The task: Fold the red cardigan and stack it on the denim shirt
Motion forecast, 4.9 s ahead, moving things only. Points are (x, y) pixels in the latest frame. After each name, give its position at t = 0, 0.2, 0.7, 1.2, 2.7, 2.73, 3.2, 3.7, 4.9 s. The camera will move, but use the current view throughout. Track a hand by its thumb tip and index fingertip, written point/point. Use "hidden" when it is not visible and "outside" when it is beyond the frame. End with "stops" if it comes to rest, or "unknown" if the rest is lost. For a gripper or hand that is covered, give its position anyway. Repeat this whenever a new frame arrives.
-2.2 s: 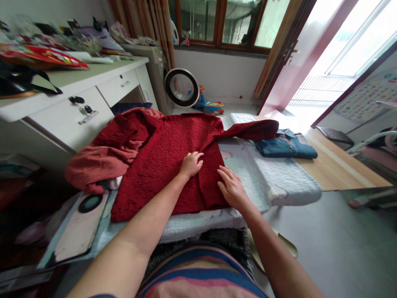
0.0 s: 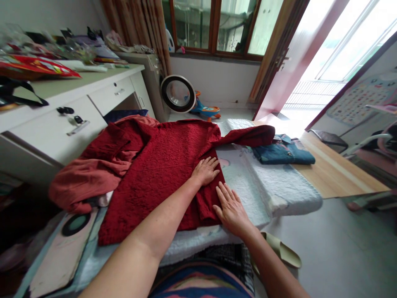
left hand: (218, 170)/(219, 160) (207, 163)/(211, 153) (205, 171)/(204, 160) (205, 172)/(203, 162) (204, 172)/(202, 161) (204, 172)/(202, 161) (204, 170)/(204, 160) (211, 153)/(213, 139) (186, 141)/(179, 134)
right hand: (215, 206)/(215, 187) (217, 202)/(216, 187) (210, 172)/(209, 163) (231, 143)/(234, 140) (229, 146)/(223, 142) (228, 145)/(222, 140) (216, 150)/(211, 141) (212, 150)/(218, 134) (206, 155)/(205, 147)

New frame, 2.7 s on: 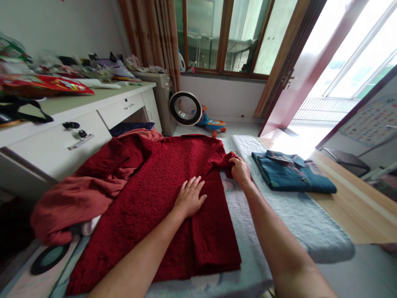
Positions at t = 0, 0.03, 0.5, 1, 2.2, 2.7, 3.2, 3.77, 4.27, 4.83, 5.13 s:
red cardigan: (166, 195) (166, 195) (167, 198) (168, 193) (165, 191) (165, 189) (168, 189) (170, 187) (174, 185) stops
left hand: (205, 195)/(204, 182) (205, 195)/(204, 182) (205, 193)/(206, 181) (214, 173)/(217, 158) (188, 158)/(181, 150) (175, 156)/(176, 150) (195, 164)/(194, 157) (200, 149)/(197, 145) (207, 141)/(209, 137) (212, 140)/(215, 138) (211, 143)/(215, 140)
right hand: (234, 167)/(227, 161) (233, 165)/(226, 159) (219, 170)/(215, 160) (216, 170)/(222, 154) (209, 174)/(208, 165) (209, 163)/(209, 163) (201, 165)/(203, 156) (202, 163)/(205, 156) stops

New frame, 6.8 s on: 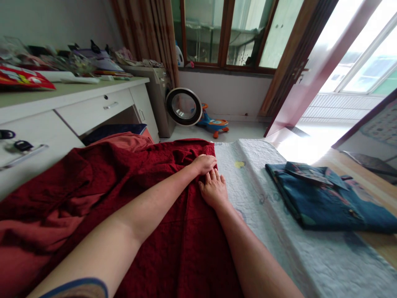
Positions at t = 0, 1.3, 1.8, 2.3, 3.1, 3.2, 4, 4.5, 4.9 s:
red cardigan: (160, 214) (146, 230) (140, 236) (131, 244) (126, 253) (125, 255) (131, 246) (133, 247) (137, 243)
left hand: (214, 163)/(216, 163) (207, 197)/(215, 188) (200, 226)/(207, 208) (198, 276)/(205, 244) outside/(206, 295) outside/(205, 294) outside/(206, 293) outside (196, 215)/(203, 207)
right hand: (200, 182)/(206, 170) (202, 224)/(210, 200) (202, 267)/(207, 229) (204, 280)/(208, 242) outside/(211, 275) outside/(212, 279) (210, 268)/(206, 240) (202, 206)/(199, 201) (202, 201)/(199, 193)

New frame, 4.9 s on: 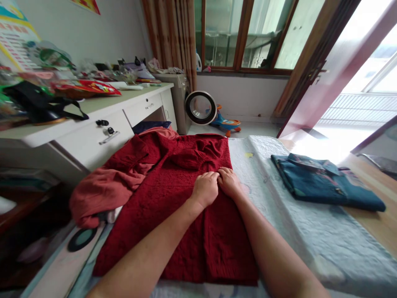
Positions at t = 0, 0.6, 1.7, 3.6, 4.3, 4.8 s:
red cardigan: (177, 195) (182, 191) (183, 184) (181, 186) (183, 187) (182, 189)
left hand: (216, 180)/(220, 177) (217, 169)/(218, 164) (216, 168)/(217, 161) (203, 161)/(201, 154) (193, 158)/(196, 155) (203, 159)/(199, 158)
right hand: (219, 176)/(216, 172) (222, 176)/(219, 169) (221, 147)/(219, 146) (217, 145)/(218, 144) (207, 175)/(208, 166) (207, 176)/(208, 167)

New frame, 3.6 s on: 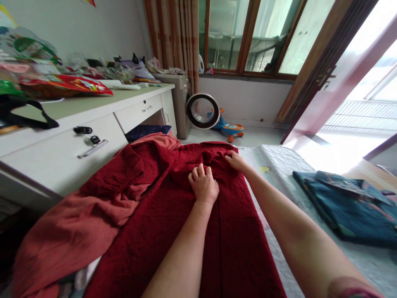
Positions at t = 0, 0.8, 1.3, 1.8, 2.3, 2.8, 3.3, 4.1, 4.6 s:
red cardigan: (185, 210) (187, 214) (186, 217) (186, 227) (189, 233) (190, 231) (185, 223) (185, 219) (185, 216)
left hand: (212, 179)/(210, 169) (200, 174)/(203, 171) (212, 177)/(206, 173) (201, 171)/(202, 168) (147, 154)/(148, 149) (146, 177)/(127, 158) (188, 192)/(194, 187) (189, 165)/(192, 163) (190, 165)/(191, 162)
right hand: (227, 157)/(228, 155) (219, 199)/(219, 185) (219, 200)/(218, 186) (220, 200)/(219, 187) (221, 198)/(221, 185) (221, 198)/(221, 183) stops

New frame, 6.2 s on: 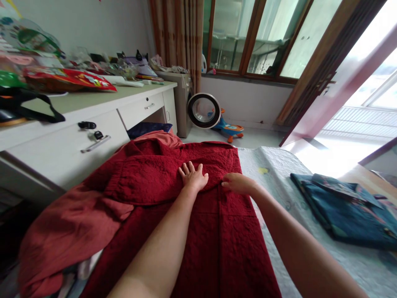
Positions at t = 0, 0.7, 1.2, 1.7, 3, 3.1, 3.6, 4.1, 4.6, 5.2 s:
left hand: (207, 175)/(200, 165) (190, 166)/(191, 157) (203, 168)/(205, 169) (206, 170)/(206, 171) (206, 173)/(205, 167) (216, 182)/(214, 176) (210, 176)/(214, 173) (210, 168)/(212, 170) (214, 179)/(215, 173) (212, 171)/(213, 174)
right hand: (223, 184)/(222, 182) (216, 169)/(214, 162) (220, 166)/(219, 153) (222, 166)/(216, 161) (227, 166)/(223, 166) (224, 167)/(221, 167) (219, 165)/(220, 170) (216, 179)/(217, 176) (221, 180)/(216, 177) (221, 182)/(219, 174)

